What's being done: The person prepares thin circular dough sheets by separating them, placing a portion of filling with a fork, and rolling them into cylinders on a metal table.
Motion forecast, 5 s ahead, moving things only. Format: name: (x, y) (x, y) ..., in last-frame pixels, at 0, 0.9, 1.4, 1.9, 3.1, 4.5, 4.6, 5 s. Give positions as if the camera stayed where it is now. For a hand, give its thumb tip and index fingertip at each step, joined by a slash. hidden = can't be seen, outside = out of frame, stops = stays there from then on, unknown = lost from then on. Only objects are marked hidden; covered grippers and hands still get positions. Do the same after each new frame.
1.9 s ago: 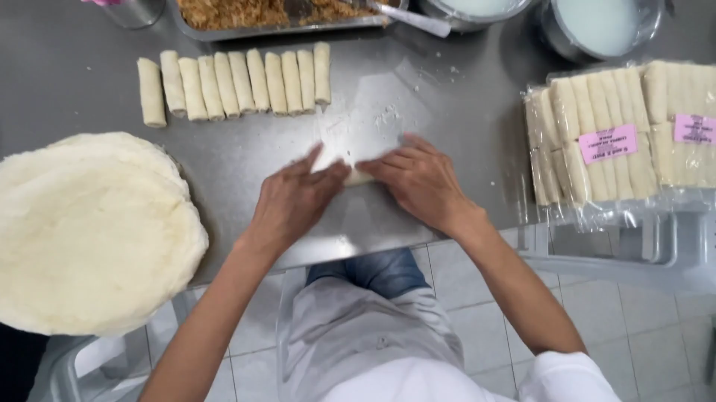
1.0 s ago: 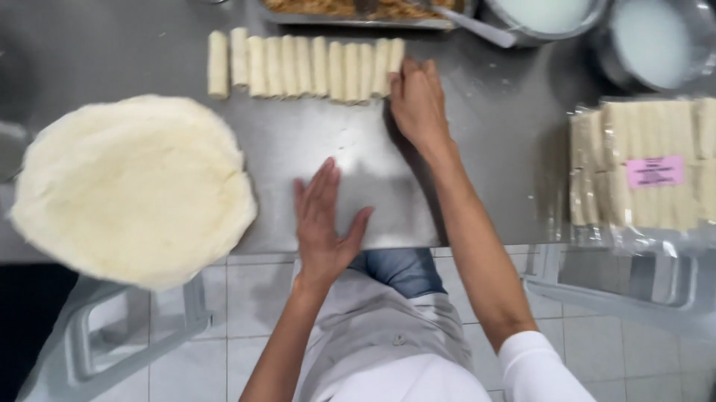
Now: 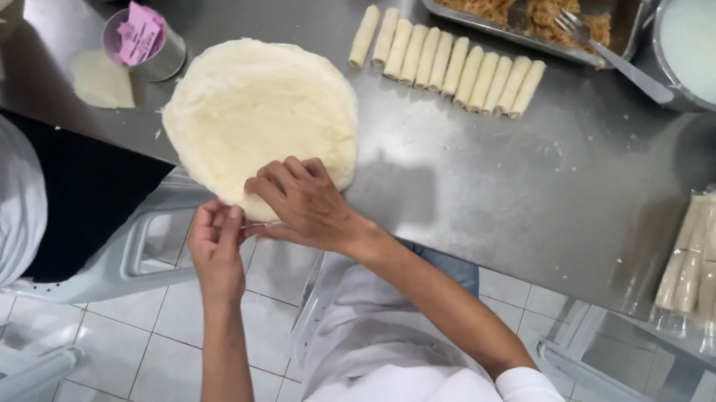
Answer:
thin round dough sheet: (261, 125) (260, 141) (261, 147) (259, 158) (387, 155) outside outside (502, 210)
bunch of round dough sheets: hidden hidden hidden hidden (376, 154) (246, 120) (250, 121) (266, 125)
left hand: (233, 208)/(232, 198) (231, 180)/(209, 153) (228, 180)/(223, 173) (206, 199)/(190, 167) (409, 196)/(416, 172) (276, 110)/(227, 108) unknown
right hand: (251, 235)/(248, 188) (276, 175)/(280, 187) (251, 213)/(258, 159) (271, 150)/(273, 156) (495, 211)/(491, 197) outside outside (466, 219)/(442, 187)

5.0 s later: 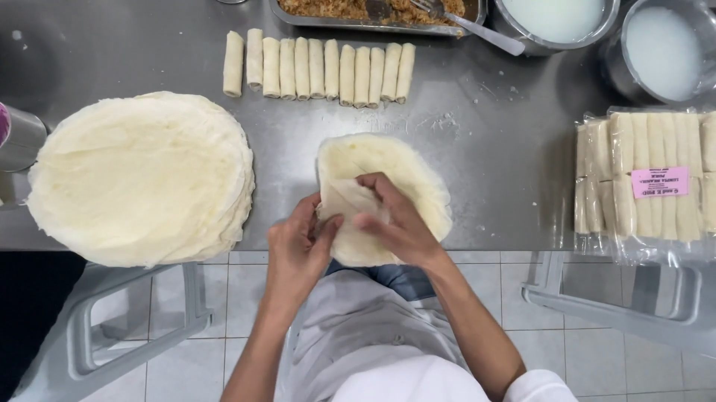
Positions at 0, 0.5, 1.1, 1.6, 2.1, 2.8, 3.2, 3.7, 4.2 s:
thin round dough sheet: (383, 199) (389, 208) (383, 200) (358, 170) stops
thin round dough sheet: hidden hidden (500, 207) (355, 196) (349, 196) (359, 188) (360, 208) (359, 200) (269, 186)
thin round dough sheet: hidden hidden (499, 208) (354, 197) (350, 196) (359, 189) (365, 210) (374, 199) (520, 202)
left hand: (336, 217)/(331, 196) (343, 219)/(351, 174) (325, 172)/(321, 184) (345, 229)/(338, 205) (324, 225)/(320, 210) (350, 187)/(350, 170) (327, 197)/(326, 192) (307, 190)/(309, 182) (197, 165)/(199, 177)
right hand: (369, 212)/(350, 185) (372, 208)/(368, 187) (534, 187)/(523, 169) (378, 194)/(368, 182) (375, 188)/(368, 193) (355, 189)/(367, 170) (384, 168)/(376, 155) (411, 156)/(409, 162) (585, 176)/(567, 157)

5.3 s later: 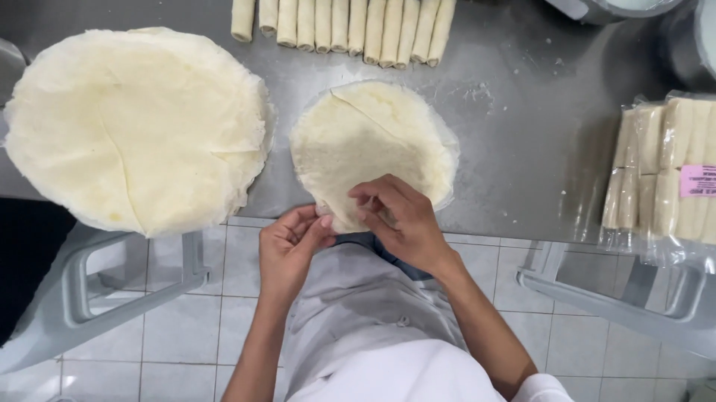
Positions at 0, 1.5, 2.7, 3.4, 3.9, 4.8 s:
thin round dough sheet: (373, 154) (391, 199) (405, 143) stops
left hand: (327, 219)/(327, 208) (329, 200)/(335, 195) (348, 197)/(349, 186) (363, 207)/(351, 189) (366, 205)/(358, 197) (359, 191)/(354, 158)
right hand: (352, 217)/(349, 196) (426, 151)/(415, 140) (409, 167)/(400, 152) (370, 196)/(360, 192) (370, 195)/(364, 194) (395, 176)/(399, 180)

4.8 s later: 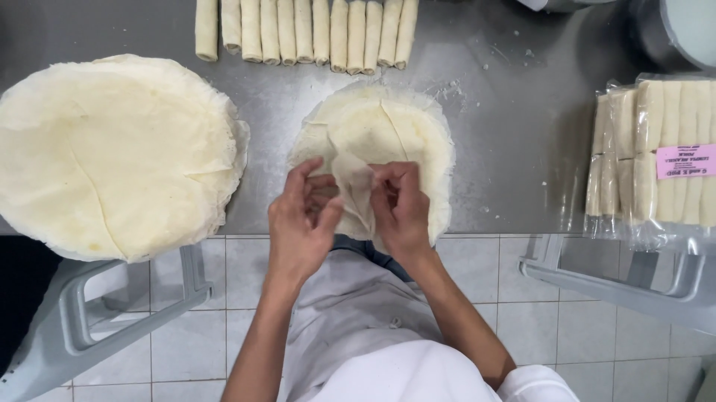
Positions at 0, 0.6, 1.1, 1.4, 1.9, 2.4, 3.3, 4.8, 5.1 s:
thin round dough sheet: (380, 173) (378, 204) (361, 209) (376, 207) (371, 215) (351, 226) (165, 156) hidden hidden
thin round dough sheet: (380, 173) (378, 204) (369, 204) (376, 207) (377, 212) (374, 218) (549, 187) (112, 160) (112, 160)
left hand: (334, 200)/(327, 168) (348, 226)/(338, 238) (323, 224)/(322, 220) (345, 210)/(344, 202) (330, 217)/(333, 217) (295, 222)/(306, 214) (100, 148)/(110, 116) (303, 181)/(314, 188) (310, 188)/(314, 184)
right hand: (370, 182)/(375, 187) (342, 262)/(375, 217) (393, 192)/(383, 183) (365, 207)/(362, 205) (371, 197)/(372, 186) (406, 186)/(402, 180) (599, 191)/(583, 168) (319, 190)/(318, 189) (323, 189)/(315, 190)

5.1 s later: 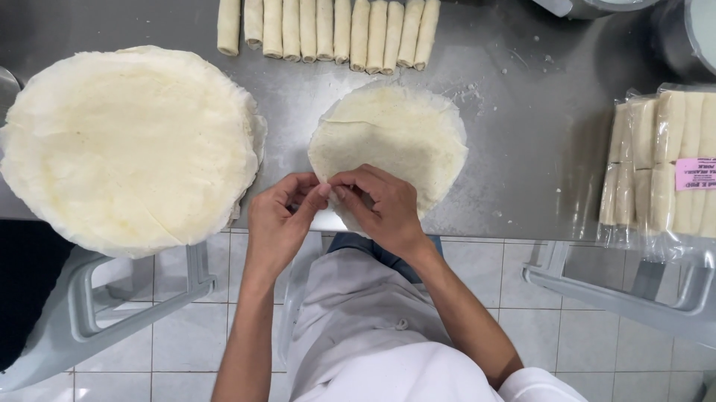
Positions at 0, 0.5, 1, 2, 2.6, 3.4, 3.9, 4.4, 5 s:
thin round dough sheet: (387, 154) (388, 153) (397, 154) (398, 163) (381, 181) (386, 191) (379, 215) (367, 212) (444, 211)
thin round dough sheet: (387, 154) (388, 153) (397, 153) (395, 166) (383, 181) (381, 196) (371, 215) (364, 210) (348, 210)
left hand: (325, 186)/(328, 182) (326, 194)/(324, 178) (318, 193)/(309, 173) (337, 179)/(339, 174) (334, 222)/(331, 231) (328, 204)/(338, 193) (323, 203)/(332, 189) (375, 218)/(353, 186) (314, 181)/(315, 184)
right hand: (338, 187)/(330, 187) (328, 201)/(331, 186) (363, 164)/(362, 169) (367, 159)/(363, 151) (342, 224)/(346, 201) (364, 197)/(373, 178) (398, 199)/(391, 187) (378, 209)/(374, 206) (477, 177)/(446, 163)

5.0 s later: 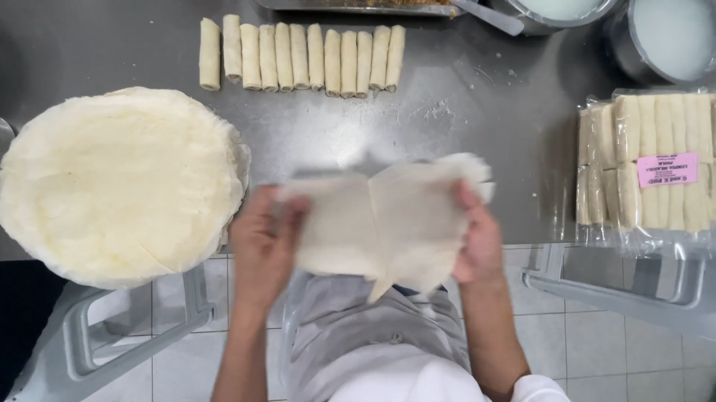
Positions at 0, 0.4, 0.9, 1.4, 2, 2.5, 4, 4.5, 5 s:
metal fork: (479, 11) (479, 11) (479, 11) (479, 11) (479, 11) (479, 11) outside outside (444, 203)
thin round dough sheet: (425, 221) (475, 227) (408, 155) (401, 190) stops
thin round dough sheet: (330, 226) (127, 187) stops
left hand: (297, 201)/(298, 203) (260, 199)/(182, 162) (373, 214)/(365, 204) (398, 217)/(373, 167) (357, 216)/(351, 216) (359, 222)/(344, 215) (355, 206)/(353, 186) (352, 204)/(353, 189) (385, 253)/(361, 171)
right hand: (454, 187)/(425, 175) (489, 224)/(467, 201) (492, 175)/(503, 168) (402, 177)/(392, 146) outside/(539, 27) (378, 178)/(385, 138) (480, 1)/outside outside (472, 208)/(454, 204)

